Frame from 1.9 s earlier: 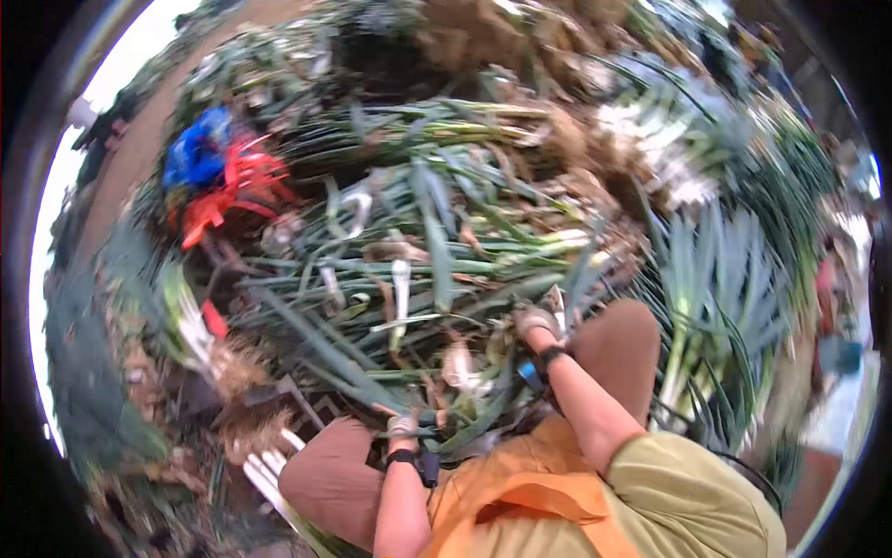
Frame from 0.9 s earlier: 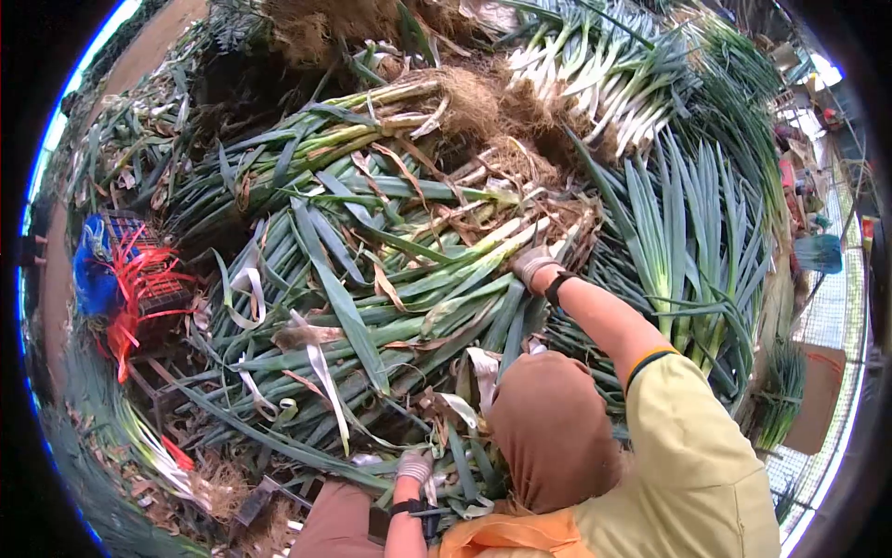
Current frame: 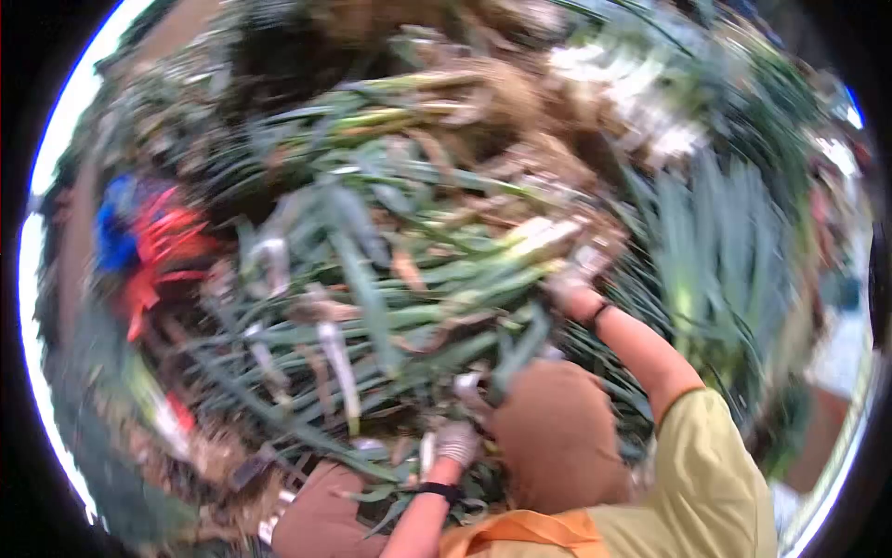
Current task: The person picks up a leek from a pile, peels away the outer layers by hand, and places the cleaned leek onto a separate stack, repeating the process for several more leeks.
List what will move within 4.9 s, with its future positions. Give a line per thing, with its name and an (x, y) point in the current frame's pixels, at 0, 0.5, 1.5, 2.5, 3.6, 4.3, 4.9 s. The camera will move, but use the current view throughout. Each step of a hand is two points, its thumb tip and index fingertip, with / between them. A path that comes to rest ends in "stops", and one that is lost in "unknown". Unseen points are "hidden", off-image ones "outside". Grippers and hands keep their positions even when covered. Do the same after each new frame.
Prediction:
thick leek with fanned leaves: (481, 318) (480, 338) hidden (336, 488) outside outside outside
right hand: (553, 292)/(549, 289) (552, 324)/(554, 310) unknown

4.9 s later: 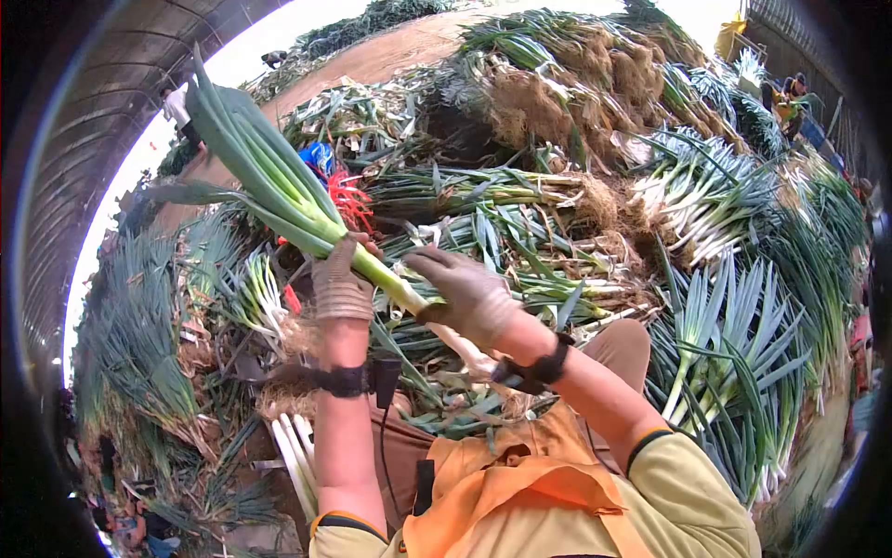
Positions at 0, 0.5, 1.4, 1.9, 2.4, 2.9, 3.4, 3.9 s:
thick leek with fanned leaves: (357, 257) (355, 274) (483, 311) (403, 295) (292, 331) (353, 342) (369, 335) (373, 333)
left hand: (351, 235)/(351, 234) (346, 255)/(349, 240) (444, 371)/(440, 373) (377, 268)/(389, 271) (265, 313)/(273, 312) (342, 321)/(323, 317) (360, 320)/(337, 301) (361, 309)/(352, 294)
right hand: (430, 302)/(424, 284) (511, 359)/(505, 341) (506, 380)/(511, 363) (497, 389)/(483, 393) (574, 387)/(579, 398) (451, 417)/(452, 409) (476, 403)/(474, 403) (542, 371)/(543, 363)

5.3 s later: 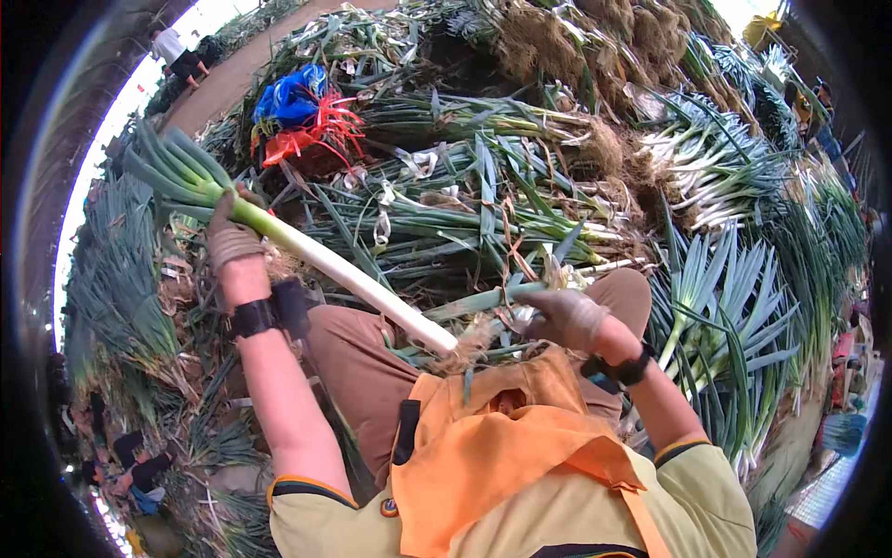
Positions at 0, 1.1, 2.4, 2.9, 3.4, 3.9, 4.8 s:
thick leek with fanned leaves: (270, 227) (276, 231) (409, 265) (404, 283) (400, 278) (416, 279) (375, 244)
left hand: (230, 191)/(233, 188) (247, 202)/(230, 207) (400, 237)/(380, 221) (369, 246)/(388, 230) (347, 244)/(377, 202) (361, 243)/(394, 196) (310, 202)/(338, 166)
right hand: (526, 335)/(515, 308) (519, 289)/(512, 245) (501, 376)/(502, 370) (533, 373)/(524, 370) (483, 364)/(480, 337) (513, 306)/(504, 312) (547, 325)/(535, 313)

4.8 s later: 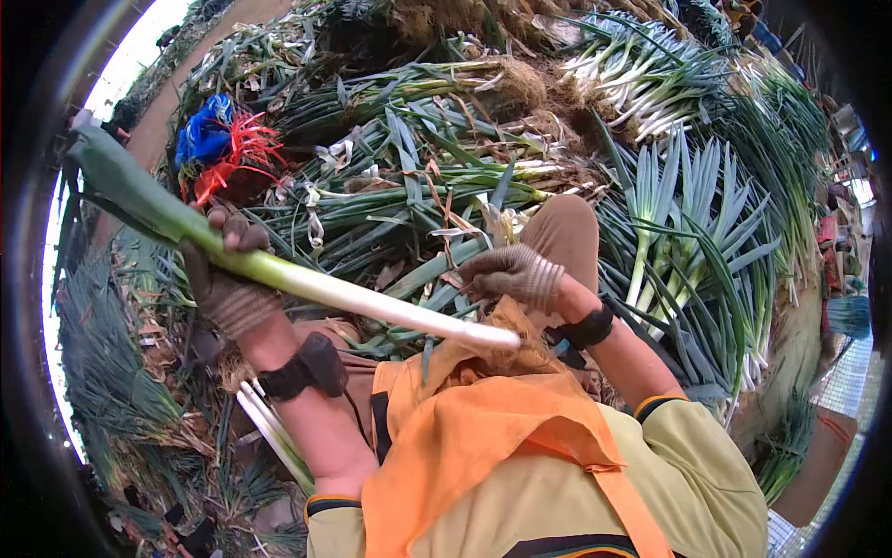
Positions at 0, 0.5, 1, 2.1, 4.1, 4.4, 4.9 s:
thick leek with fanned leaves: (254, 262) (257, 272) (317, 270) hidden hidden hidden hidden
slender leek with pointed leaves: hidden hidden hidden hidden (378, 77) (394, 160) (419, 198)
left hand: (184, 248)/(200, 204) (225, 244)/(230, 239) (252, 269)/(261, 249) (409, 274)/(413, 276) (294, 107)/(318, 76) (317, 149)/(333, 145) (490, 293)/(482, 274)
right hand: (476, 283)/(462, 273) (436, 313)/(430, 303) (501, 243)/(494, 226) (524, 202)/(512, 187) (400, 86)/(401, 73) (424, 187)/(419, 169) (428, 226)/(441, 218)

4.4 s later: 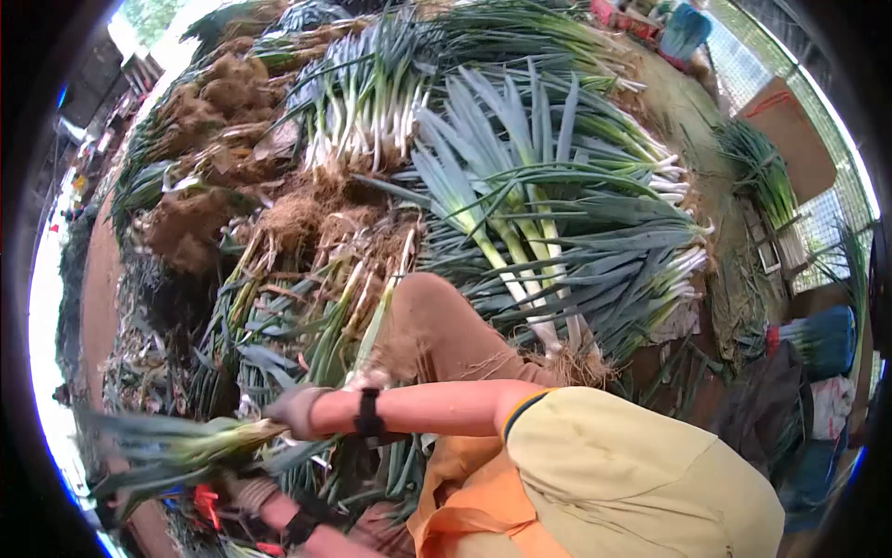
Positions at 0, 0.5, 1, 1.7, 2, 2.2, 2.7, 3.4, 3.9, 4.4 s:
slender leek with pointed leaves: (258, 434) (306, 419) (292, 450) (273, 463) (286, 472) (287, 479) (234, 522) (242, 518) (292, 512) (325, 491)
left hand: (224, 456)/(229, 440) (421, 407)/(404, 397) (275, 487)/(273, 460) (252, 498)/(249, 482) (262, 509)/(254, 496) (253, 513)/(260, 491) (208, 540)/(212, 531) outside/(214, 536) (286, 524)/(280, 512) (312, 518)/(310, 507)
right hand: (290, 428)/(276, 419) (320, 445)/(325, 423) (365, 495)/(370, 486) (285, 493)/(292, 497) (378, 428)/(380, 417) (328, 431)/(338, 435) (438, 494)/(416, 491) (373, 532)/(350, 518) (408, 527)/(405, 522) (411, 483)/(396, 473)

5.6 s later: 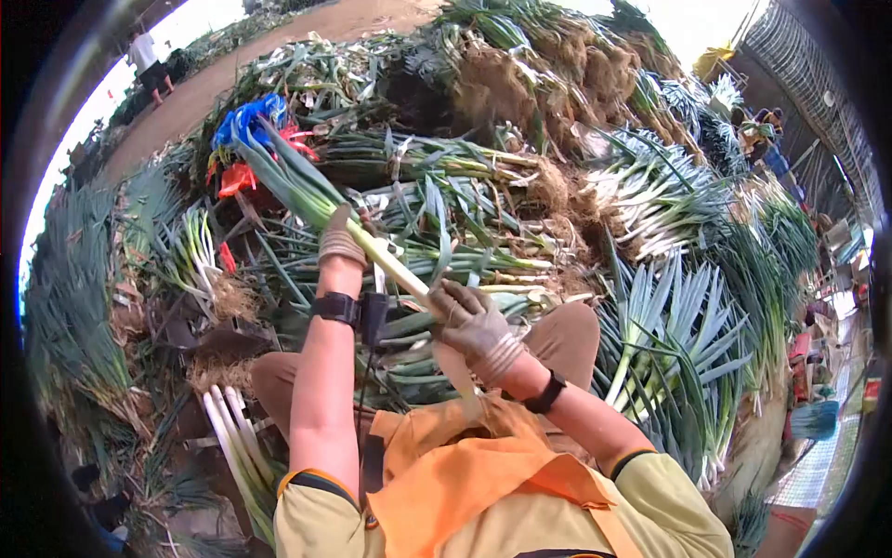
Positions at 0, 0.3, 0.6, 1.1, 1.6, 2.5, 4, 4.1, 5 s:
slender leek with pointed leaves: (358, 234) (268, 223) (271, 228) (242, 203) (646, 357) (627, 340) hidden hidden hidden
leek with long leaves and yellowish stalk: hidden hidden hidden hidden hidden (450, 304) (424, 197) (413, 193) (268, 94)
left hand: (348, 203)/(357, 209) (251, 178)/(265, 180) (257, 177)/(279, 178) (211, 182)/(220, 175) (637, 413)/(640, 375) (426, 356)/(429, 350) (436, 185)/(427, 188) (428, 184)/(420, 187) (249, 44)/(278, 60)
right hand: (452, 343)/(439, 332) (529, 427)/(518, 416) (462, 353)/(433, 319) (503, 382)/(493, 368) (689, 371)/(691, 369) (447, 295)/(450, 300) (449, 230)/(439, 235) (442, 227)/(432, 230) (431, 313)/(423, 288)

